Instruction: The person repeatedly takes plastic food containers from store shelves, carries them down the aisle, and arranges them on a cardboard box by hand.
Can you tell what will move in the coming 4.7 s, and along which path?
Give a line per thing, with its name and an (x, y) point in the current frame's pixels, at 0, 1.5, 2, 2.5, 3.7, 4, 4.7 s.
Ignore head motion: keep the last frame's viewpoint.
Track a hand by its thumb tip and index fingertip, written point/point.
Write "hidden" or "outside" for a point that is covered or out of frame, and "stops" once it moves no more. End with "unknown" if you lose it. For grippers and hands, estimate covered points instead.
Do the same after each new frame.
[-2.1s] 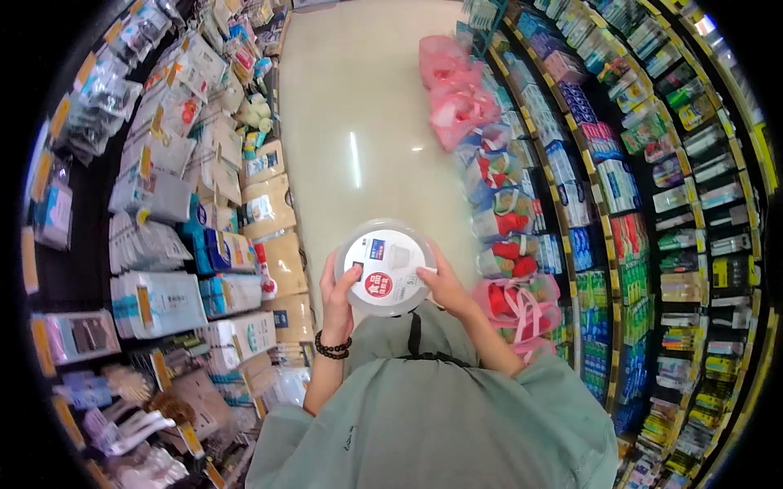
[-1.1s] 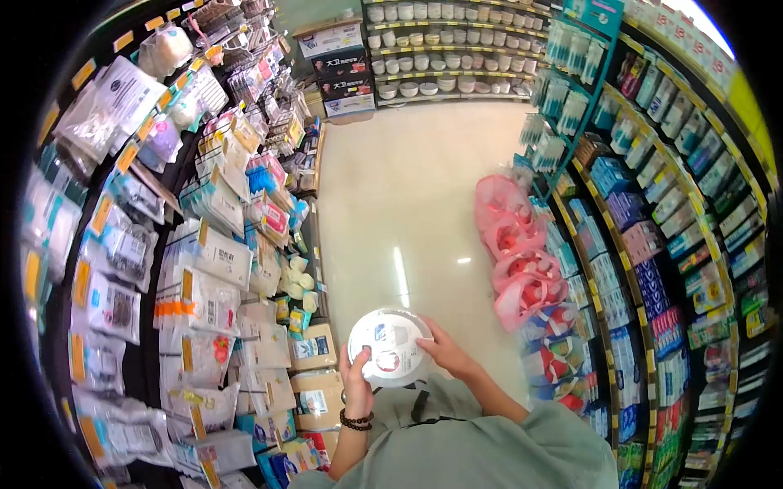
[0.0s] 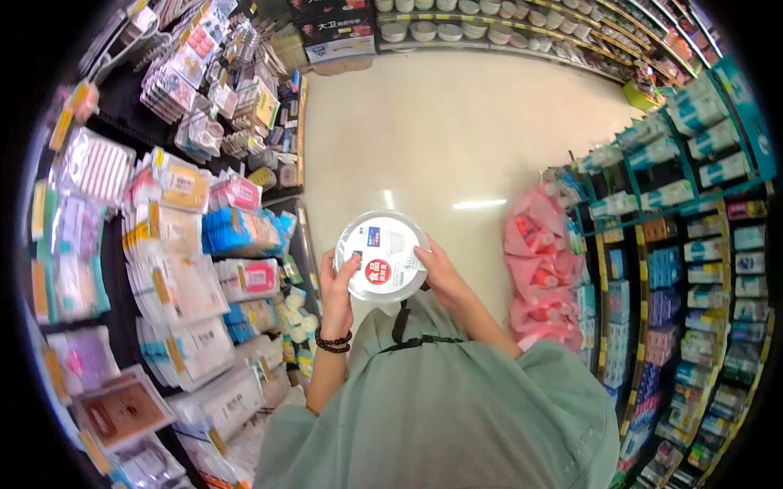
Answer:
shallow round plastic food container: (382, 256) outside outside outside outside outside hidden
left hand: (355, 256)/(348, 247) outside outside outside outside outside outside
right hand: (411, 247)/(406, 233) outside outside outside outside outside outside

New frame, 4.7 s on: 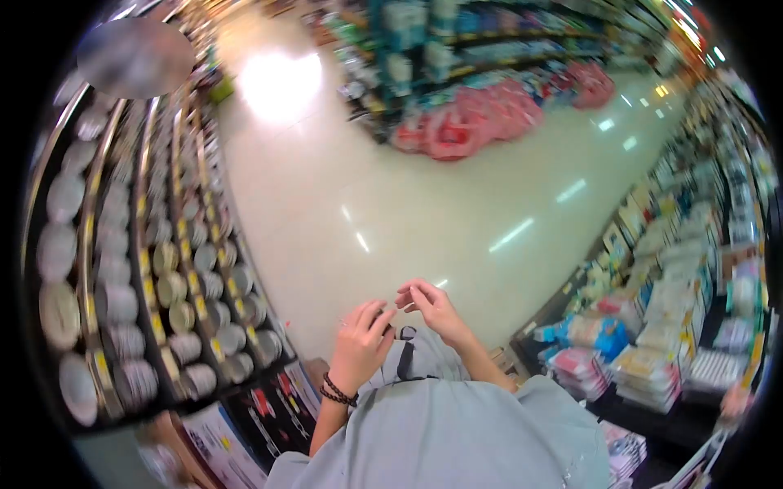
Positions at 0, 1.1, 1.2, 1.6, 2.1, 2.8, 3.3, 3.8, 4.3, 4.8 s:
left hand: (391, 330)/(390, 312) (603, 159)/(612, 150) (610, 152)/(618, 151) (606, 95)/(608, 92) (598, 98)/(598, 97) (639, 81)/(640, 82) (654, 76)/(654, 76) (659, 79)/(660, 80) (669, 81)/(669, 81) (676, 82)/(676, 83)
right hand: (412, 288)/(399, 292) (617, 154)/(603, 141) (624, 158)/(613, 144) (648, 107)/(637, 99) (646, 100)/(640, 96) (650, 82)/(647, 79) (660, 79)/(658, 77) (667, 84)/(666, 82) (673, 87)/(672, 86) (681, 88)/(681, 87)

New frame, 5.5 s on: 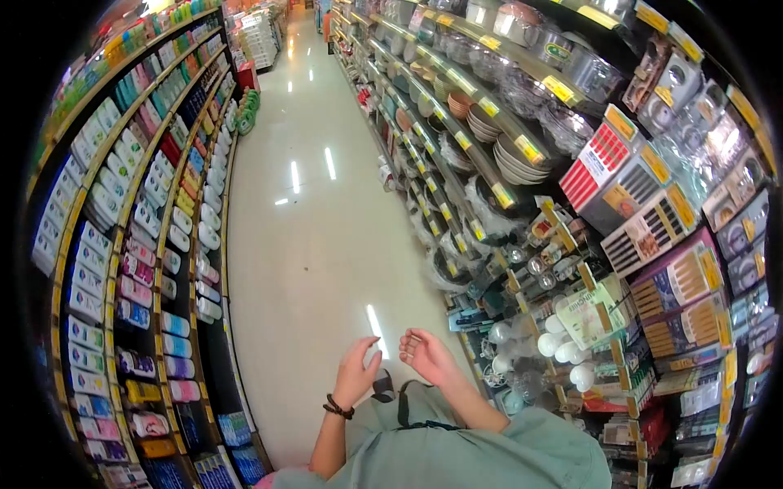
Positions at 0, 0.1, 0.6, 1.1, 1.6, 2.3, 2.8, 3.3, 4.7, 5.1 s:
round clear plastic food container: hidden hidden hidden hidden hidden (412, 5) (436, 23) (427, 16) (346, 51) (330, 75)
left hand: (379, 354)/(376, 340) (371, 317)/(369, 302) (378, 204)/(380, 195) (364, 118)/(367, 113) (350, 69)/(353, 65) (401, 16)/(405, 11) (438, 17)/(441, 14) (428, 13)/(431, 12) (340, 47)/(356, 54) (342, 73)/(345, 85)
right hand: (414, 333)/(410, 338) (410, 304)/(406, 308) (402, 188)/(398, 190) (373, 111)/(370, 111) (373, 79)/(369, 79) (391, 31)/(388, 30) (409, 18)/(411, 19) (425, 19)/(425, 16) (341, 68)/(349, 75) (323, 88)/(331, 96)

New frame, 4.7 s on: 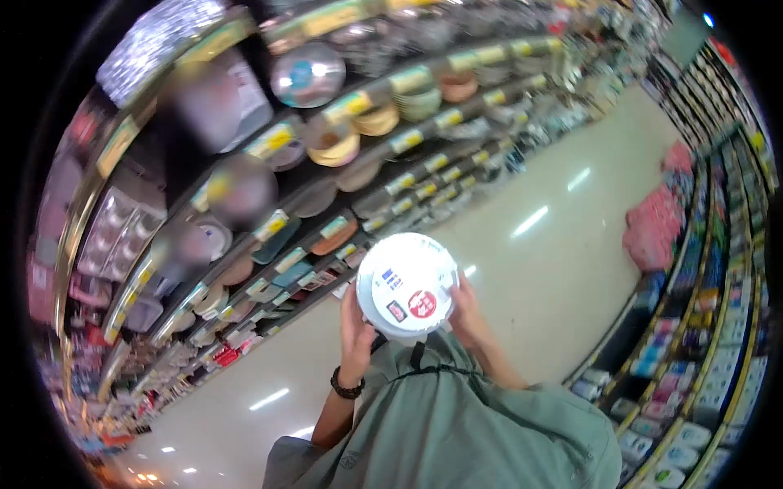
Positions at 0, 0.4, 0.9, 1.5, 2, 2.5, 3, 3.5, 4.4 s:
round clear plastic food container: (407, 285) (530, 267) (601, 175) (638, 143) (666, 129) (669, 117) (672, 101) (666, 86) (678, 87)
left hand: (369, 323)/(349, 282) (469, 271)/(479, 260) (567, 171)/(572, 180) (614, 120)/(621, 140) (655, 128)/(649, 120) (656, 114)/(654, 114) (660, 95)/(659, 93) (657, 82)/(656, 81) (669, 85)/(670, 86)
right hand: (447, 286)/(441, 268) (549, 270)/(539, 257) (599, 209)/(610, 201) (632, 164)/(643, 160) (655, 138)/(663, 141) (665, 125)/(668, 128) (667, 107)/(676, 111) (664, 91)/(668, 95) (675, 90)/(682, 95)

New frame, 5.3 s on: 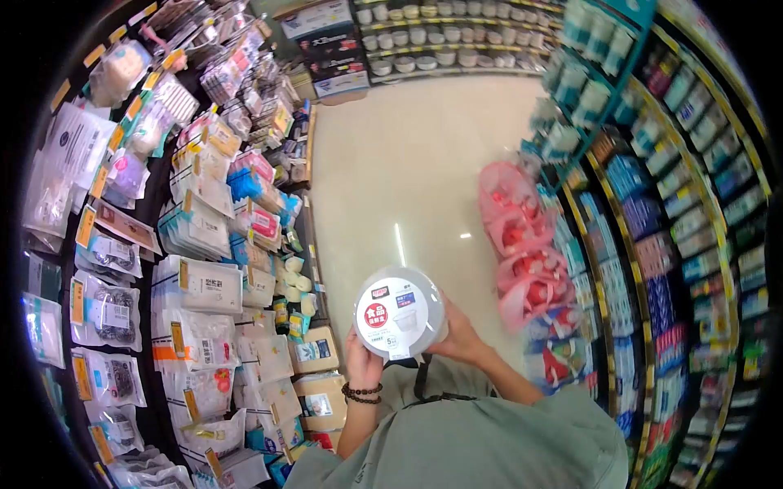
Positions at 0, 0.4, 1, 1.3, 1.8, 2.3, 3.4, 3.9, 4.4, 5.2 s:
round clear plastic food container: (399, 313) (341, 228) (342, 88) (348, 54) (332, 30) (320, 13) outside outside outside outside
left hand: (369, 326)/(370, 311) (317, 238)/(320, 231) (312, 87)/(313, 84) (330, 56)/(327, 51) (330, 33)/(314, 31) (321, 15)/(308, 15) outside outside outside outside
right hand: (419, 348)/(433, 286) (359, 246)/(359, 195) (338, 100)/(349, 87) (348, 67)/(355, 61) (337, 37)/(343, 32) (325, 18)/(331, 11) outside outside outside outside

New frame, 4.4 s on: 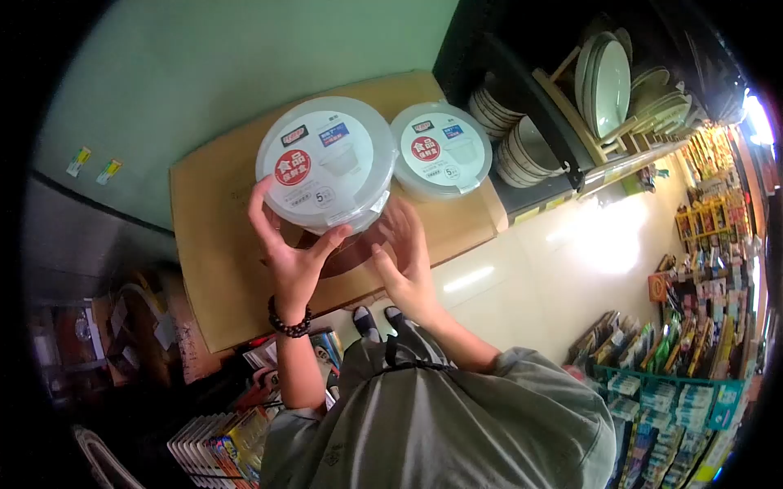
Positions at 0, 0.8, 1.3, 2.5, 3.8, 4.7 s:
round clear plastic food container: (325, 164) (313, 162) (218, 201) (244, 242) (245, 185) (354, 194)
left hand: (348, 228)/(272, 177) (337, 216)/(252, 179) (261, 237)/(171, 250) (278, 273)/(217, 268) (265, 246)/(209, 231) (355, 197)/(354, 130)
right hand: (375, 250)/(400, 199) (409, 304)/(404, 283) (456, 306)/(452, 295) (432, 281)/(429, 270) (377, 278)/(391, 212) (396, 316)/(372, 295)

